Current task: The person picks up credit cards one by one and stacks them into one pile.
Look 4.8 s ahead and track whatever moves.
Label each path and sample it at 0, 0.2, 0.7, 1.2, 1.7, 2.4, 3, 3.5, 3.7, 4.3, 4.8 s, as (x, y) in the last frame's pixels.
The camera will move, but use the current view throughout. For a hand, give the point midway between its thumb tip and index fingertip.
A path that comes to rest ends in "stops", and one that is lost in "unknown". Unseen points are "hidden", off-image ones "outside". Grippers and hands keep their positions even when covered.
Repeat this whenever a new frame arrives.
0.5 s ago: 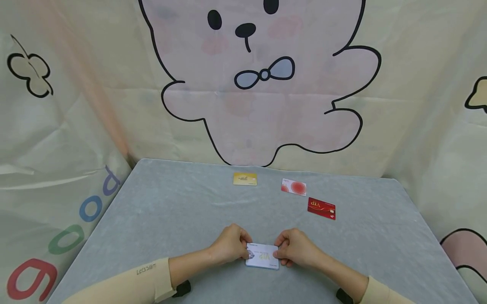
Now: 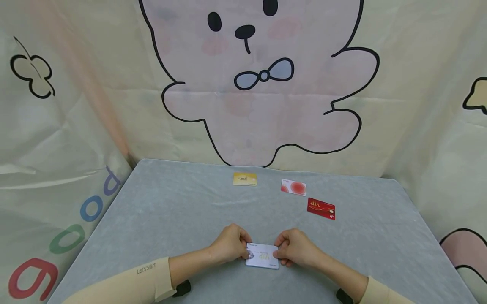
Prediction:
left hand: (252, 255) (252, 254) (255, 238) (266, 224) (278, 214) (302, 205) (308, 202) (310, 203) (310, 204) (312, 207) (313, 206)
right hand: (277, 256) (279, 254) (291, 242) (306, 230) (321, 223) (340, 213) (343, 208) (338, 207) (338, 209) stops

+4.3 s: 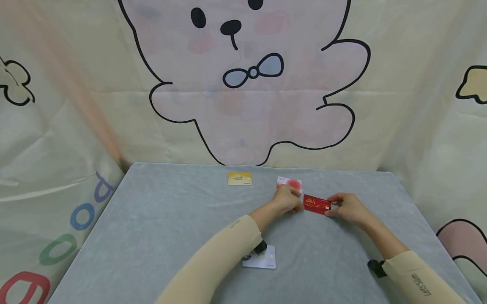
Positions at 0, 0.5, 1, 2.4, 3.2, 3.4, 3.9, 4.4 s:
dark red VIP card: (317, 205) (316, 205) (316, 205) (308, 202) (303, 203) (300, 203) (295, 205) (288, 208)
left hand: (308, 204) (309, 204) (309, 201) (301, 197) (295, 196) (293, 196) (287, 199) (280, 202)
right hand: (332, 208) (331, 208) (332, 205) (325, 200) (319, 199) (317, 200) (312, 202) (306, 206)

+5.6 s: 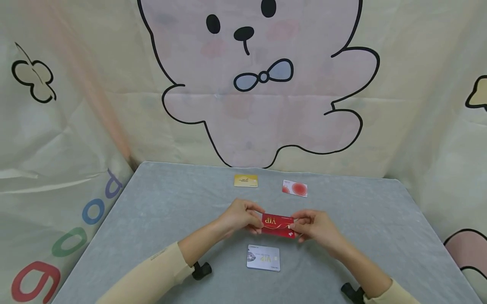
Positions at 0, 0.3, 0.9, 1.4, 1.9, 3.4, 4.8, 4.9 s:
dark red VIP card: (278, 225) (274, 231) (267, 241) (265, 249) (265, 254) (264, 258) stops
left hand: (269, 219) (265, 225) (259, 236) (256, 245) (257, 250) (254, 255) (247, 233) (245, 228)
right hand: (294, 223) (289, 229) (283, 239) (281, 247) (280, 253) (278, 257) (279, 234) (279, 229)

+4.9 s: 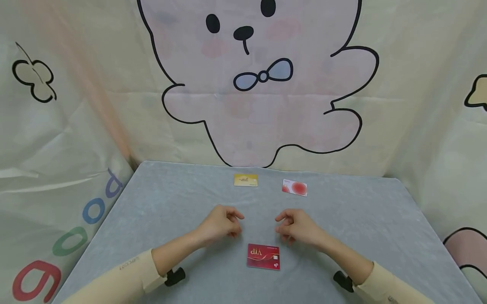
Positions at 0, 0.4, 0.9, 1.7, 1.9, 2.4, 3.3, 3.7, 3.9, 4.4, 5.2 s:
left hand: (245, 227) (239, 208) (235, 189) (236, 175) (237, 174) (239, 174) (239, 178) stops
right hand: (279, 228) (276, 210) (272, 194) (265, 180) (264, 176) (261, 174) (259, 178) stops

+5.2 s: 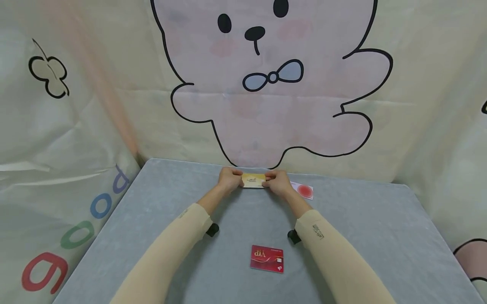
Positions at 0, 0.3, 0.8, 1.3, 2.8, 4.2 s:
gold card: (253, 180) (254, 181) (257, 183) (256, 188) (258, 203) (264, 219)
left hand: (245, 179) (247, 181) (249, 184) (248, 187) (249, 201) (255, 216)
right hand: (267, 180) (268, 180) (271, 181) (271, 185) (274, 201) (281, 218)

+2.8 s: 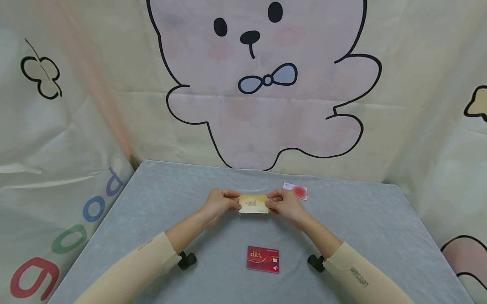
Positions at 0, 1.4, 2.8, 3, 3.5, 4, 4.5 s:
gold card: (253, 203) (260, 220) (263, 249) (263, 251) (264, 256) stops
left hand: (244, 202) (251, 217) (252, 247) (254, 249) (255, 253) stops
right hand: (269, 202) (276, 218) (277, 246) (277, 248) (278, 254) stops

